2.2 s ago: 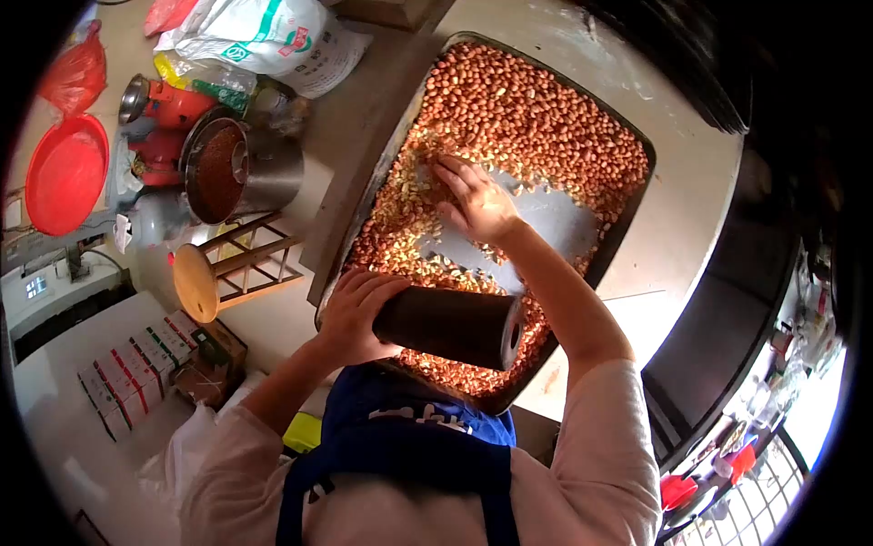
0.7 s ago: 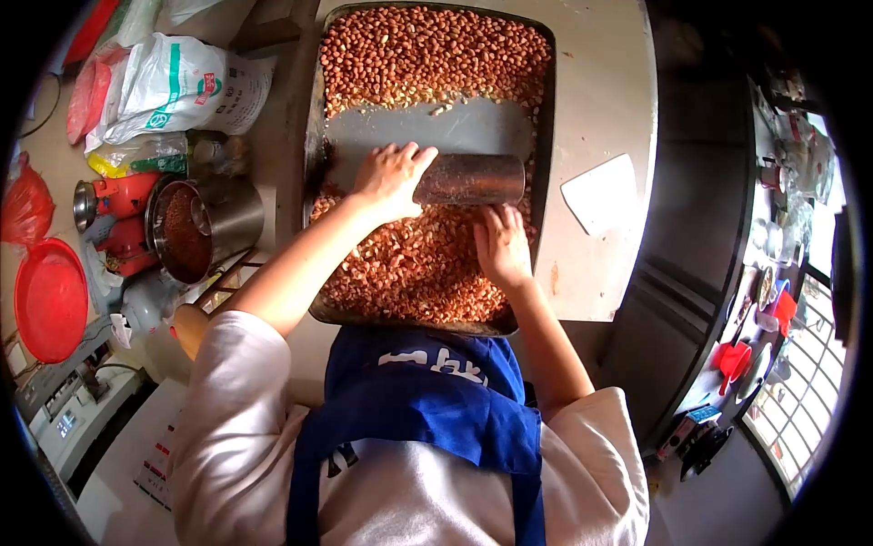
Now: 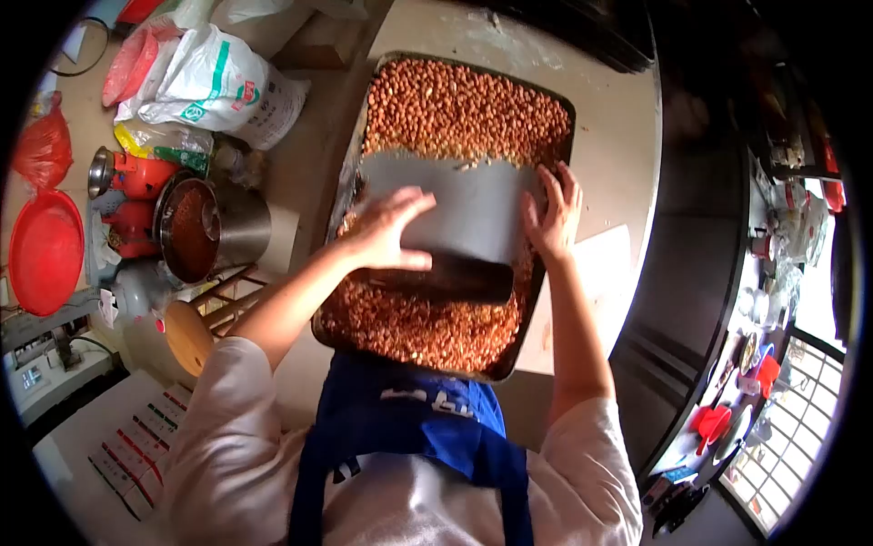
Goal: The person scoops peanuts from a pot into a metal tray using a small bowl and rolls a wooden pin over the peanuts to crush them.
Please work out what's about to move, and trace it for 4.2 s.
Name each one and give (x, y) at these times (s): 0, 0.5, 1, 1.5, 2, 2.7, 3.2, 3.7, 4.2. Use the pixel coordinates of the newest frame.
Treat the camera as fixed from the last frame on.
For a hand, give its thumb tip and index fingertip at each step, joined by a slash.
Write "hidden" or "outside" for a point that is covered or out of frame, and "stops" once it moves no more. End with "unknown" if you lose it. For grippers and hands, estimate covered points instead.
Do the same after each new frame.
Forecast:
dark wooden rolling pin: (434, 277) (434, 277) (434, 277) (434, 277) (434, 277) (438, 205) (436, 207) (430, 245) (478, 202)
pile of red-skinned peanuts: (461, 143) (466, 115) (464, 146) (460, 159) (446, 179) (400, 226) stops
left hand: (424, 263)/(431, 199) (438, 124)/(419, 80) (413, 156)/(386, 118) (446, 165)/(428, 119) (433, 215)/(411, 158) (422, 162)/(395, 123) (421, 167)/(396, 125) (400, 268)/(418, 217) (478, 172)/(458, 122)
right hand: (527, 195)/(543, 167) (496, 125)/(517, 98) (527, 135)/(557, 126) (487, 131)/(497, 112) (449, 202)/(479, 160) (468, 166)/(493, 143) (451, 179)/(473, 182) (443, 275)/(457, 221) (490, 170)/(517, 135)

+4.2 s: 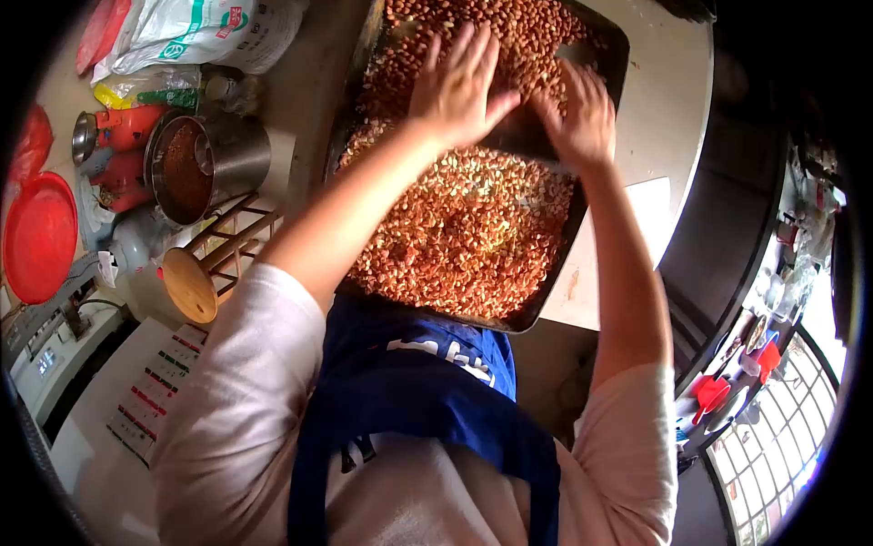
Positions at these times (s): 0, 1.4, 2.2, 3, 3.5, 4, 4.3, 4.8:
dark wooden rolling pin: (511, 130) (461, 152) (423, 161) (432, 118) (445, 76) (432, 121) (452, 58) (463, 93)
left hand: (520, 96)/(496, 34) (421, 175)/(441, 113) (388, 215)/(374, 151) (395, 144)/(394, 84) (437, 40)/outside (410, 146)/(408, 83) (442, 10)/outside (423, 113)/(442, 56)
right hand: (533, 95)/(566, 59) (477, 180)/(494, 128) (436, 212)/(456, 166) (459, 146)/(477, 88) (461, 44)/outside (448, 132)/(480, 90) (475, 13)/(515, 6) (491, 131)/(510, 81)

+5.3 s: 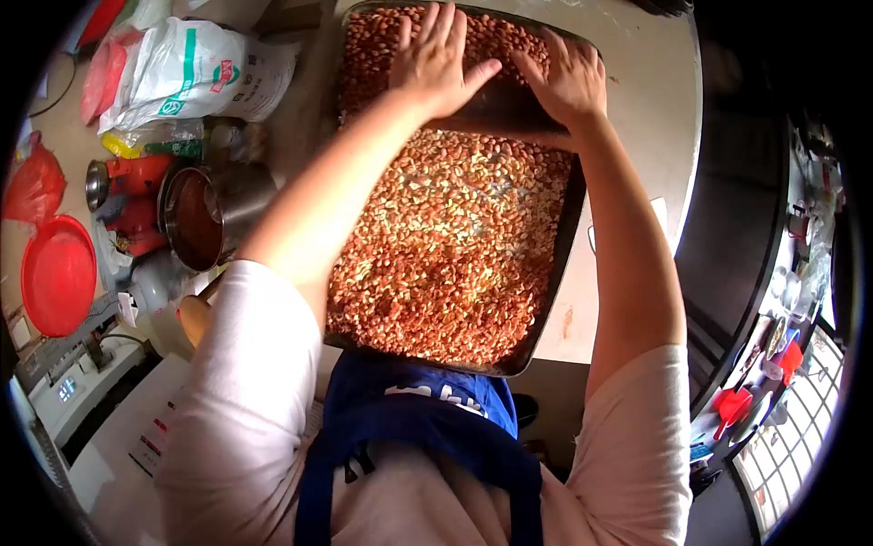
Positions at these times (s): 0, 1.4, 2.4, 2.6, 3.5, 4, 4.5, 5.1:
dark wooden rolling pin: (499, 108) (504, 93) (507, 145) (452, 142) (407, 127) (421, 114) (427, 129) (477, 79)
left hand: (494, 67)/(462, 5) (474, 36)/outside (470, 170)/(481, 109) (416, 174)/(425, 106) (392, 129)/(363, 74) (410, 100)/(372, 37) (394, 155)/(402, 89) (462, 12)/outside
right hand: (516, 57)/(546, 27) (515, 25)/(535, 7) (530, 168)/(546, 107) (494, 172)/(493, 104) (422, 124)/(460, 86) (440, 88)/(480, 76) (460, 163)/(478, 110) (500, 22)/(536, 9)

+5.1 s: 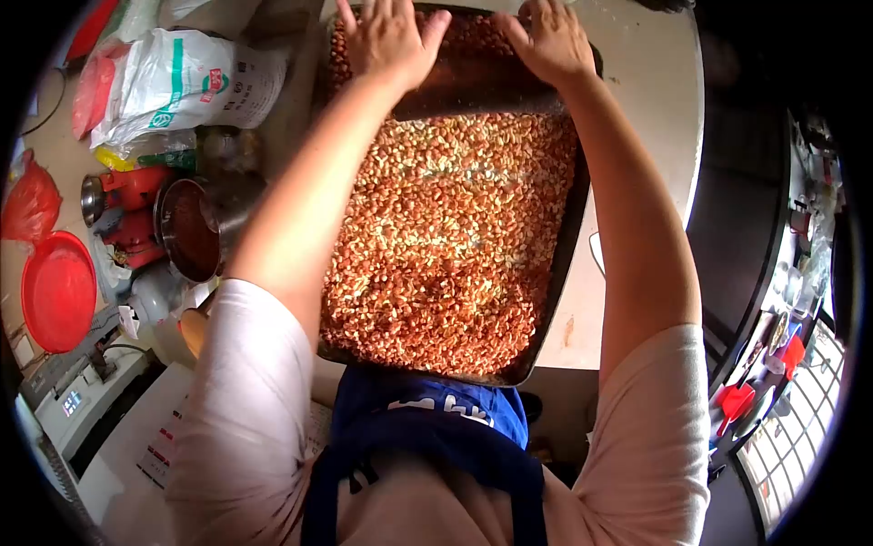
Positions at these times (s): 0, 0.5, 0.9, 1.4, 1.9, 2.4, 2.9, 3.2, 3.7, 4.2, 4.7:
dark wooden rolling pin: (472, 86) (486, 143) (495, 137) (491, 114) (399, 154) (395, 107) (395, 94) (402, 129) (390, 228) (386, 180) (387, 119)
left hand: (453, 16)/outside (485, 150)/(451, 81) (495, 166)/(464, 92) (496, 122)/(459, 44) (359, 175)/(368, 124) (388, 88)/(341, 37) (369, 54)/(322, 12) (400, 154)/(375, 83) (362, 277)/(344, 230) (380, 204)/(363, 139) (381, 128)/(337, 71)
right hand: (494, 24)/(532, 9) (516, 134)/(539, 101) (512, 124)/(547, 96) (507, 89)/(546, 60) (435, 179)/(438, 119) (408, 65)/(451, 13) (407, 41)/(454, 13) (416, 137)/(456, 78) (413, 272)/(414, 230) (408, 200)/(414, 138) (411, 115)/(430, 59)

